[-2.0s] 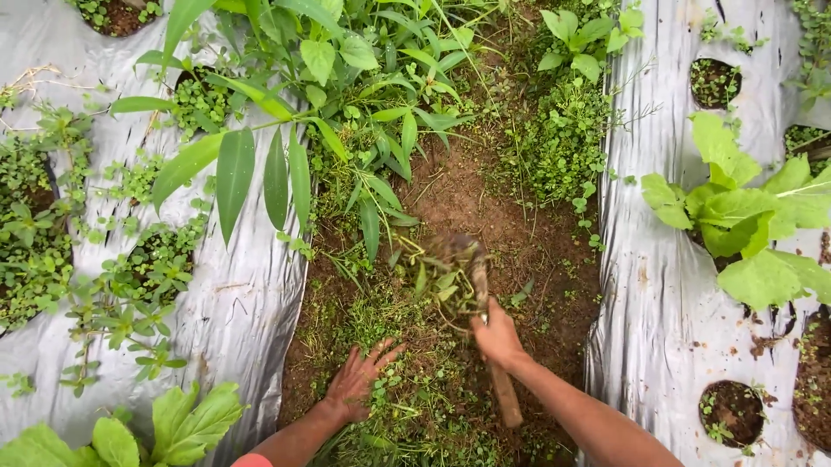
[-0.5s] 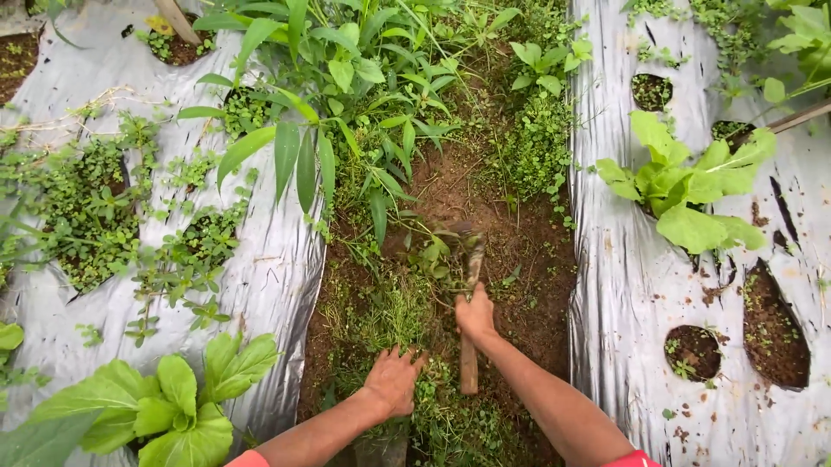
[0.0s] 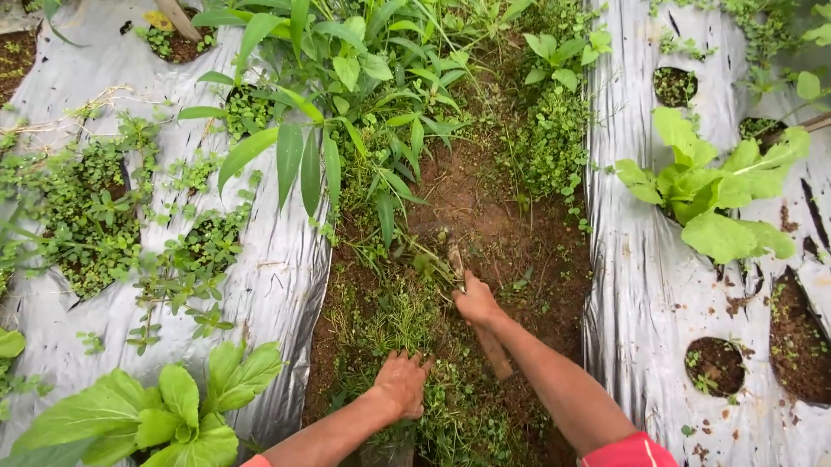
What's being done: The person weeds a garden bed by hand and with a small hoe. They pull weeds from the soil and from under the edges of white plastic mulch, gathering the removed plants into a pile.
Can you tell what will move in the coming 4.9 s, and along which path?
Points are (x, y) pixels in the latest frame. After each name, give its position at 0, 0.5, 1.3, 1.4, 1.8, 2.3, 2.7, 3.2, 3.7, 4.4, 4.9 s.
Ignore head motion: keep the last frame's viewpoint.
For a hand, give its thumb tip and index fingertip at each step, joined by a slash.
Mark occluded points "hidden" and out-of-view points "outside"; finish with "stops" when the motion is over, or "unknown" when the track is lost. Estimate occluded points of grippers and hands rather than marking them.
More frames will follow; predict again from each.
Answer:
small sickle hoe with wooden handle: (466, 289) (493, 258) (502, 336) (524, 328) (570, 337) (557, 351) (562, 353) (575, 339) (576, 341) (507, 288) (507, 288)
left hand: (421, 404)/(435, 354) (421, 403)/(434, 355) (413, 404)/(429, 357) (421, 403)/(433, 351) (495, 288)/(493, 236) (498, 285)/(487, 277) (481, 280)/(464, 276) (450, 292)/(445, 283) (437, 275)/(435, 266) (327, 209)/(318, 178) (337, 207)/(314, 188)
right hand: (457, 292)/(461, 271) (479, 267)/(483, 260) (494, 352)/(507, 339) (510, 345)/(523, 325) (577, 403)/(587, 344) (570, 433)/(563, 377) (579, 434)/(573, 378) (589, 417)/(594, 363) (588, 409)/(600, 351) (458, 277)/(454, 261) (390, 219)/(388, 207)

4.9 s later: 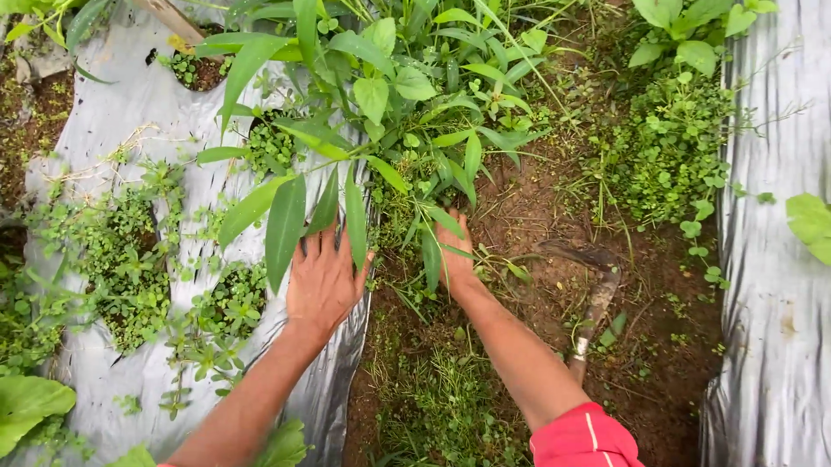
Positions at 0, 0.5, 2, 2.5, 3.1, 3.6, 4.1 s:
small sickle hoe with wooden handle: (588, 331) (588, 331) (453, 296) (440, 305) (439, 305) (435, 296) (450, 297)
left hand: (367, 255)/(344, 228) (356, 258)/(347, 211) stops
right hand: (439, 245)/(436, 231) (451, 232)/(439, 221) (453, 289)/(452, 282) (435, 295)/(452, 291) (438, 294)/(438, 286) (437, 283)/(433, 276) (446, 288)/(446, 280)

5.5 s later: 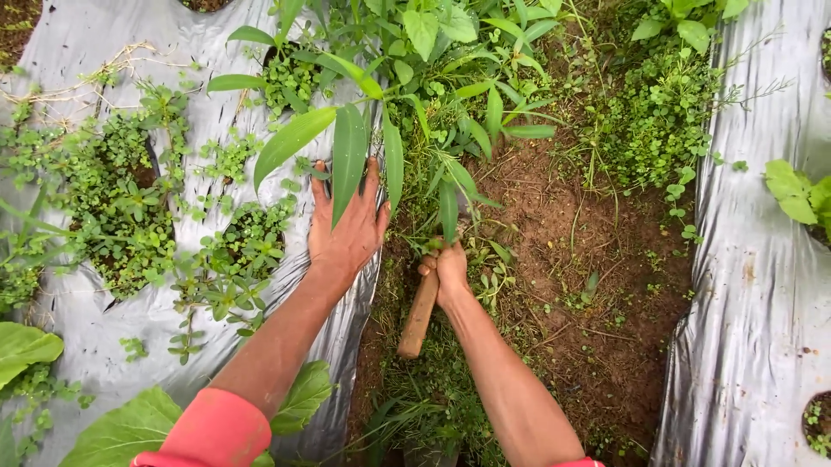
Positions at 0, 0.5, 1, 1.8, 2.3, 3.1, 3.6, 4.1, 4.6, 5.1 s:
small sickle hoe with wooden handle: (441, 249) (439, 246) (561, 235) (558, 246) stops
handful of long-leaved grass weeds: hidden hidden hidden (478, 207) (478, 197) (479, 229) (466, 205) (455, 201) (476, 227) (457, 197)
right hand: (438, 240)/(439, 234) (437, 237)/(441, 235) (518, 240)/(542, 220) (423, 241)/(434, 252) (440, 227)/(442, 200) (424, 250)/(423, 229) (408, 237)/(410, 231) (426, 201)/(438, 209) (460, 239)/(466, 240) (392, 232)/(408, 207)

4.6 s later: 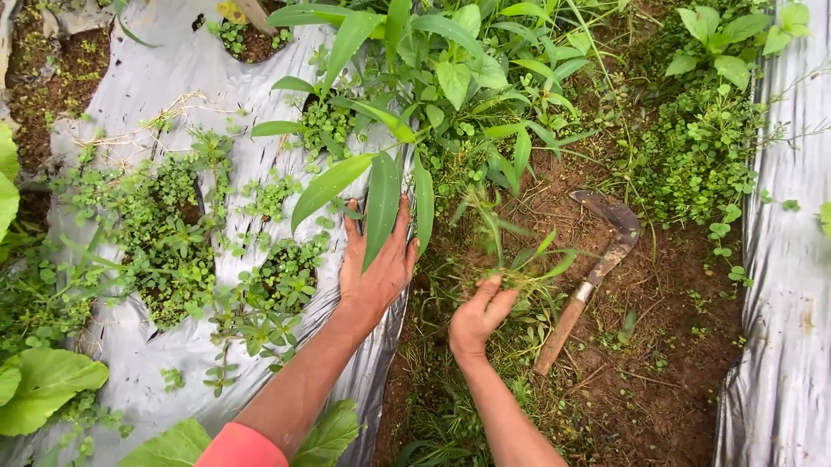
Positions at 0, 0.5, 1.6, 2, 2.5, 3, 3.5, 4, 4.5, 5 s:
handful of long-leaved grass weeds: (506, 259) (487, 229) (488, 186) (502, 221) (466, 177) (473, 161) (497, 187) (499, 193) (476, 164) (464, 224)
left hand: (413, 239)/(407, 190) (417, 249)/(411, 201) (415, 242)/(405, 201) (416, 237)/(407, 196) (418, 242)/(410, 198) (426, 241)/(407, 209) (423, 242)/(406, 212) (431, 233)/(416, 190) (406, 252)/(413, 216) (416, 245)/(409, 209)
right hand: (490, 272)/(496, 272) (421, 264)/(437, 239) (426, 194)/(451, 187) (467, 229)/(470, 241) (447, 202)/(450, 203) (430, 171)/(454, 158) (452, 178)/(478, 178) (454, 209)/(476, 203) (450, 204)/(460, 173) (419, 251)/(429, 216)

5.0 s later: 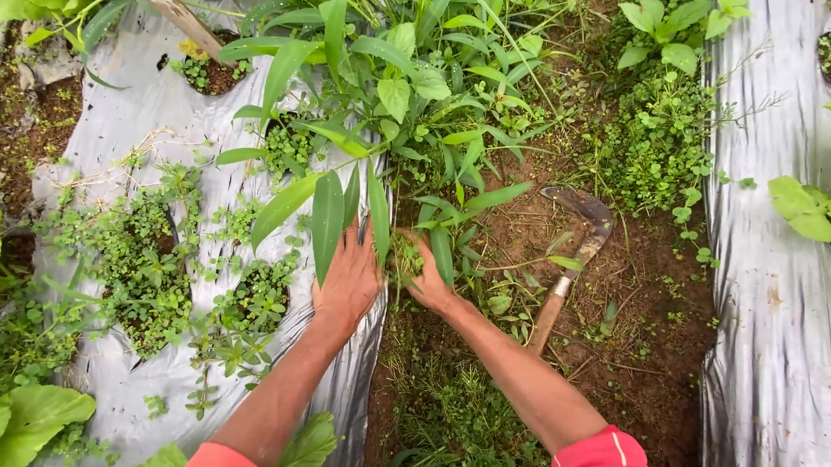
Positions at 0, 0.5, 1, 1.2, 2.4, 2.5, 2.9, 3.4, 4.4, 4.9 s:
pile of pulled weeds: (457, 405) (457, 405) (457, 405) (457, 405) (457, 405) (457, 405) (457, 405) (526, 418) (548, 443) (554, 460)
handful of long-leaved grass weeds: (435, 233) (476, 224) (476, 200) (446, 221) (516, 428) (508, 446) hidden hidden hidden hidden
left hand: (383, 258)/(375, 223) (375, 258)/(372, 224) (374, 257)/(370, 215) (372, 255)/(371, 215) (453, 343)/(438, 304) (473, 381)/(466, 337) (531, 454)/(519, 392) (548, 464)/(453, 394) outside/(550, 414) outside/(540, 403)
right hand: (393, 263)/(401, 228) (441, 246)/(460, 233) (453, 240)/(470, 206) (431, 256)/(441, 219) outside/(541, 433) outside/(539, 431) outside outside outside outside

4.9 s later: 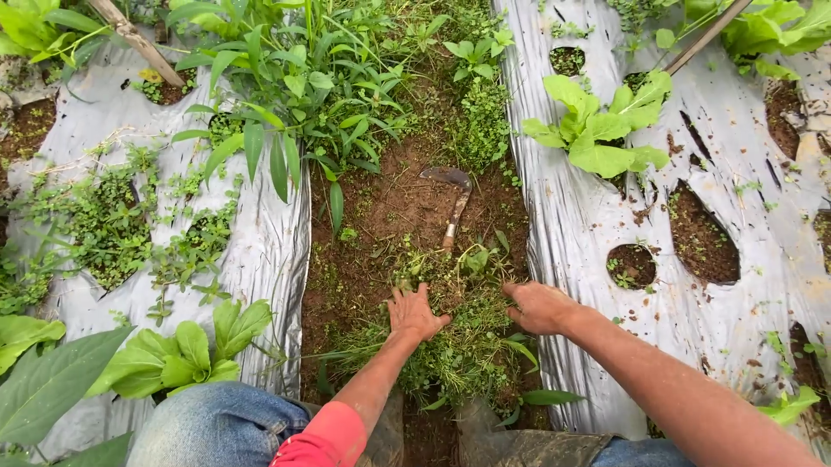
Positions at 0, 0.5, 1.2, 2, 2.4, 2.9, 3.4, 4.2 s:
pile of pulled weeds: (448, 337) (443, 348) (427, 340) (437, 348) (437, 351) (427, 370) (402, 366) (447, 369)
left hand: (450, 319)/(426, 286) (444, 324)/(415, 302) (373, 271)/(371, 245) (448, 321)/(402, 279) (438, 328)/(411, 301) (430, 341)/(397, 316) (519, 452)/(511, 409) (426, 341)/(423, 318)
right hand: (509, 314)/(500, 292) (499, 292)/(493, 285) (495, 293)/(486, 272) (441, 332)/(481, 300) (453, 327)/(477, 313) (470, 375)/(485, 366) (493, 394)/(515, 369) (486, 420)/(497, 382)

